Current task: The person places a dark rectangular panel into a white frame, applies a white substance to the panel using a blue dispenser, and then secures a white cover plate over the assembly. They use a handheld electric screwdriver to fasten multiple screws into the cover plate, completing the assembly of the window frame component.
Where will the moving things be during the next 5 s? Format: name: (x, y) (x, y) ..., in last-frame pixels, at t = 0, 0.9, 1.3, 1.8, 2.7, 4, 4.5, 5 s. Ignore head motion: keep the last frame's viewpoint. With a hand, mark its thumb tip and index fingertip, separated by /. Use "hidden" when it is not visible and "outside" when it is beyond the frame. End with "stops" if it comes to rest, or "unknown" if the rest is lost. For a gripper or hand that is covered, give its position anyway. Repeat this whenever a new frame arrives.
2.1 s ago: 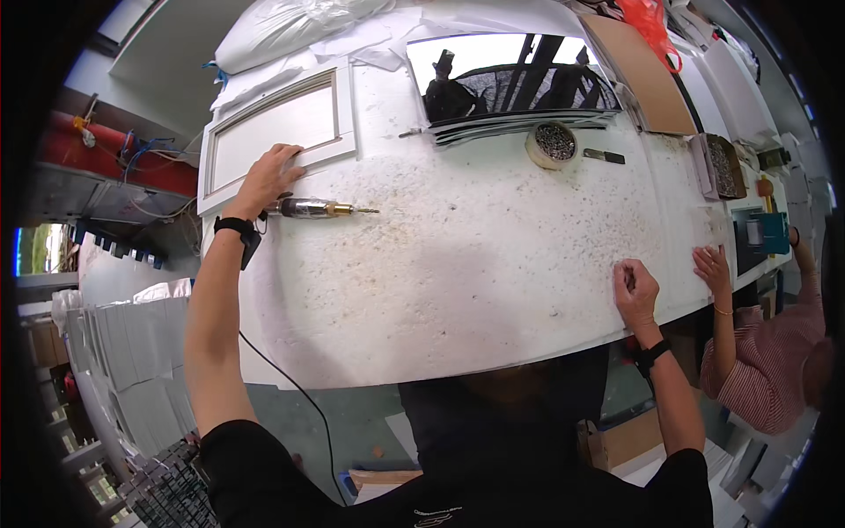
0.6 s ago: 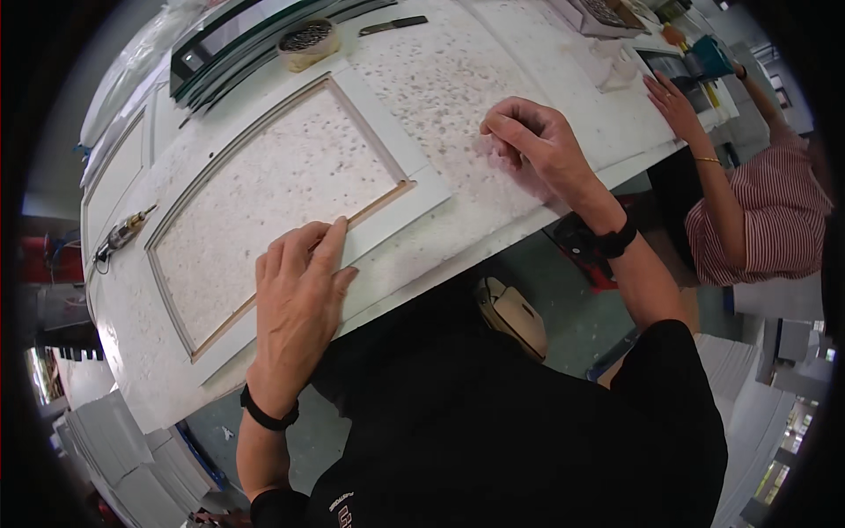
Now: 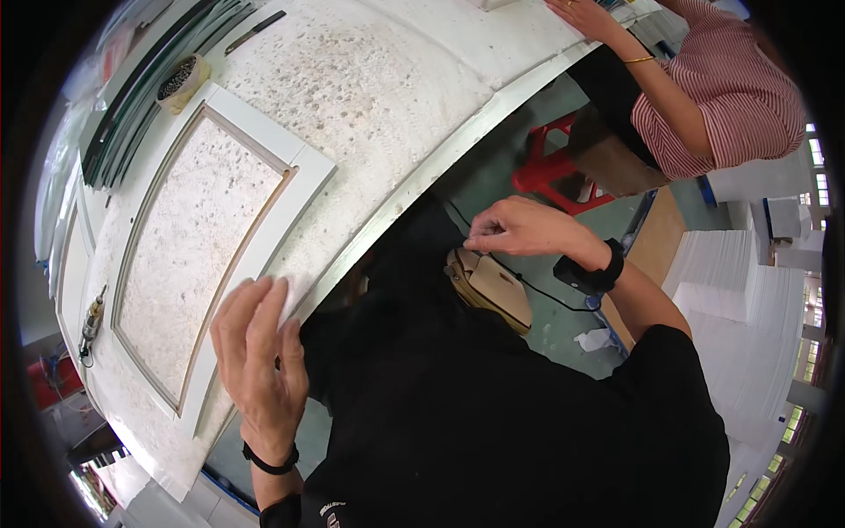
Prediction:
left hand: (287, 319)/(279, 282) (434, 311)/(434, 278) (436, 285)/(428, 288) (448, 287)/(438, 290) (502, 301)/(500, 291) (481, 295)/(484, 286) (476, 298)/(484, 289) (292, 367)/(294, 340)
right hand: (471, 245)/(486, 247) (454, 258)/(457, 260) (516, 344)/(514, 333) (481, 331)/(495, 324) (555, 355)/(553, 359) (519, 334)/(518, 329) (531, 338)/(527, 335) (518, 208)/(511, 191)

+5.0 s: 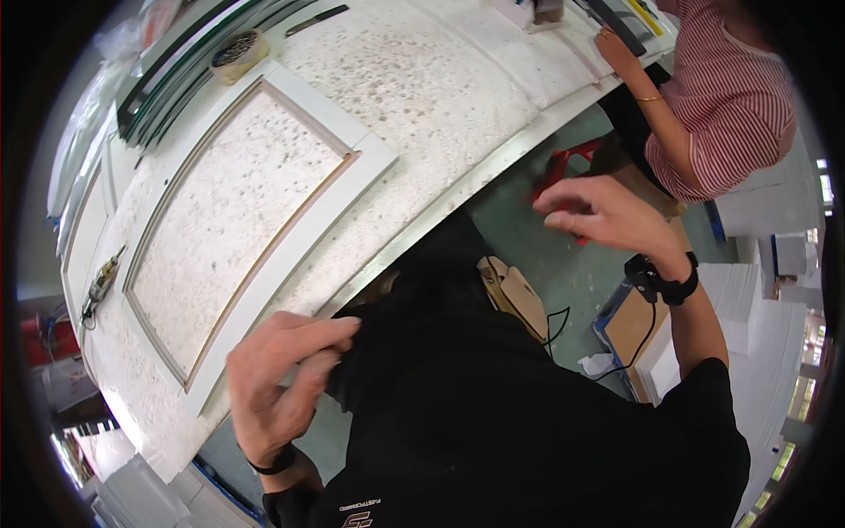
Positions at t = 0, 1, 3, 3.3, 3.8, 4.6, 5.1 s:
white rectangular frame: (244, 224) (244, 224) (244, 224) (244, 224) (244, 224) (250, 232) (262, 224)
dark rectangular mirror panel: (178, 59) (178, 59) (201, 229) (255, 206) (251, 210) (268, 214) (257, 212)
left hand: (333, 351)/(340, 322) (93, 163)/(84, 158) (69, 240)/(87, 250) (122, 324)/(129, 312) (143, 344)/(141, 326) (165, 341)/(145, 324) (231, 335)/(174, 253)
right hand: (552, 221)/(545, 205) outside (320, 50)/(302, 75) (304, 53)/(304, 75) (266, 68)/(270, 86) (277, 85)/(325, 75) (361, 161)/(325, 103)

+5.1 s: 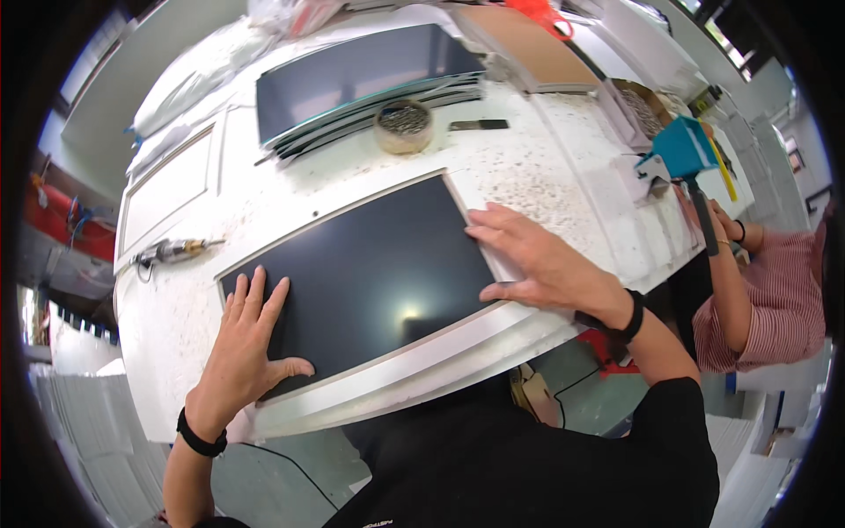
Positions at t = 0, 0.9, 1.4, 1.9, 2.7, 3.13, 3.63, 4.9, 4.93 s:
blue glue roller dispenser: (681, 149) (659, 139) (694, 106) (540, 140) (459, 156) (366, 184) (204, 267) (425, 246) (408, 255)
left hand: (309, 380)/(276, 285) (625, 190)/(598, 138) (613, 191)/(594, 153) (285, 360)/(274, 328) (248, 384)/(226, 356) (250, 385)/(229, 356) (255, 382)/(238, 362) (227, 387)/(221, 365) (225, 386)/(216, 361)
right hand: (484, 292)/(471, 229) (656, 188)/(664, 190) (698, 158)/(697, 156) (577, 181)/(576, 155) (514, 172)/(518, 155) (430, 191)/(425, 174) (259, 270)/(262, 244) (502, 245)/(489, 234) (488, 252)/(473, 241)

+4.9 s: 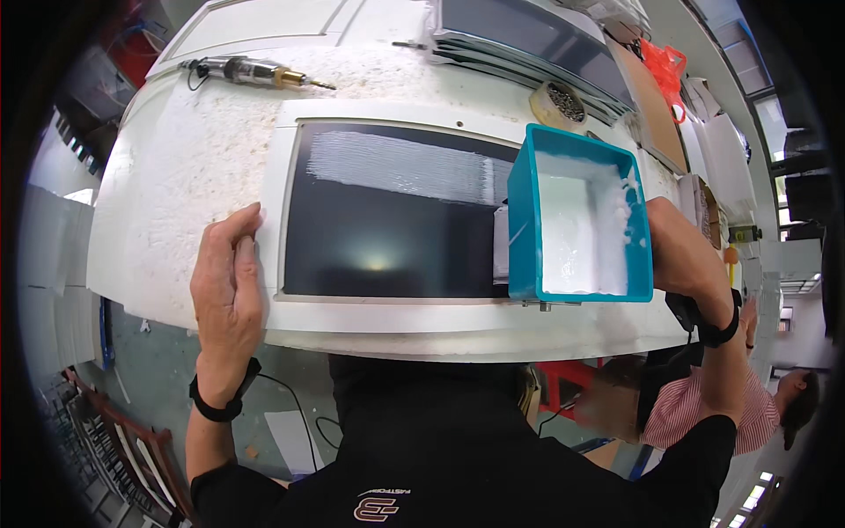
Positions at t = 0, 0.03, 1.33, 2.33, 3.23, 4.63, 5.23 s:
blue glue roller dispenser: (574, 222) (563, 219) (706, 205) (721, 247) (709, 251) (727, 261) (727, 261)
left hand: (241, 249)/(251, 216) (239, 246)/(248, 209) (249, 252)/(241, 205) (241, 242)/(230, 212) (238, 243)/(227, 213) (240, 269)/(248, 243) (241, 275)/(248, 250)
right hand: (621, 259)/(619, 244) (612, 258)/(610, 243) (697, 250)/(702, 245) (716, 281)/(717, 286) (702, 287)/(709, 289) (653, 135)/(661, 145) (647, 132)/(661, 144)

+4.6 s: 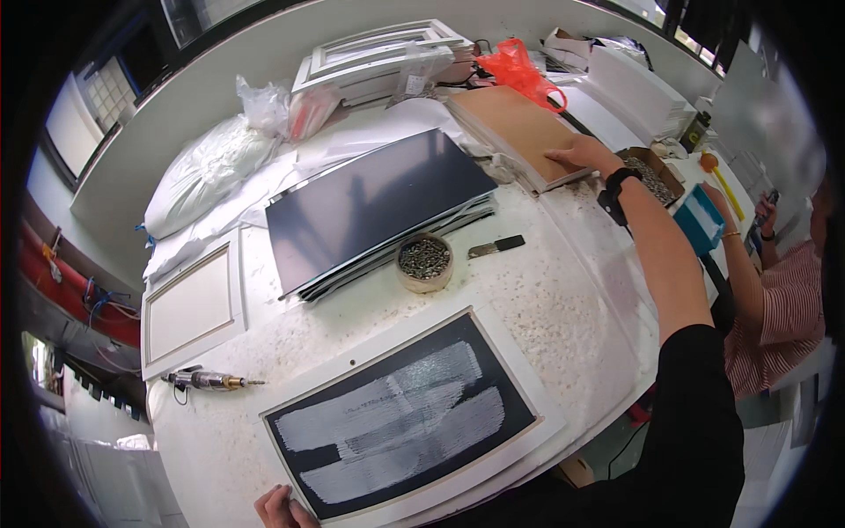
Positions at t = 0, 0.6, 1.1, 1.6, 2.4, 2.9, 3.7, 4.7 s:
white cover plate with brown back: (522, 129) (516, 132) (520, 139) (550, 67) (468, 171) (426, 515) (406, 477) (424, 355)
left hand: (290, 504)/(285, 488) (292, 507)/(287, 493) (288, 499)/(285, 487) (287, 500)/(286, 488) outside/(235, 507) outside outside/(309, 507) (295, 509)/(289, 495)
right hand: (548, 155)/(563, 152) (539, 160)/(562, 152) (524, 197)/(525, 162) (614, 60)/(602, 75) (695, 163)/(661, 145) (538, 389)/(511, 404) (568, 381)/(528, 385) (520, 288)/(507, 258)

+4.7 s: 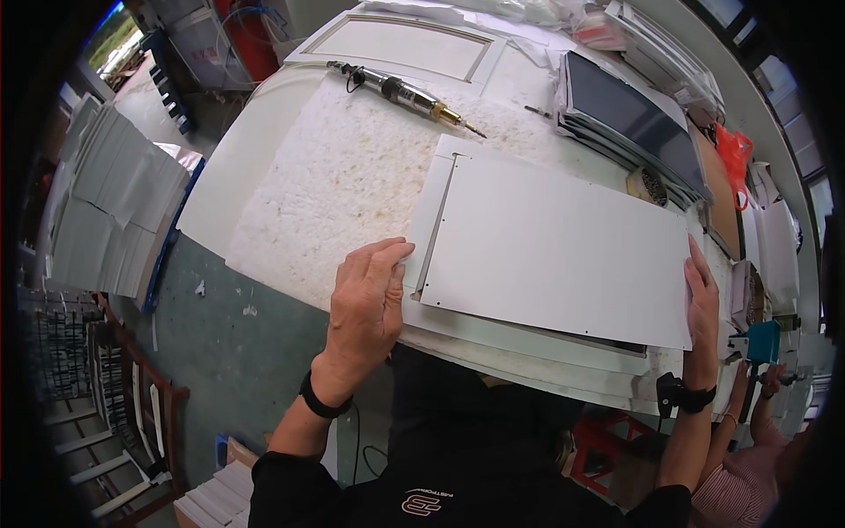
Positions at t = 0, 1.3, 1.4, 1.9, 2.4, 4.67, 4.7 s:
white cover plate with brown back: (565, 251) (549, 255) (551, 256) (561, 263) (573, 286) (535, 260) (531, 259)
left hand: (396, 267)/(406, 247) (405, 308)/(425, 267) (412, 311)/(427, 264) (398, 324)/(422, 283) (383, 326)/(402, 283) (466, 275)/(466, 178) (460, 285)/(465, 187)
right hand: (689, 261)/(686, 240) (682, 270)/(681, 250) (681, 271)/(680, 251) (668, 271)/(673, 249) (633, 282)/(649, 258) (548, 336)/(547, 235) (543, 334)/(542, 232)

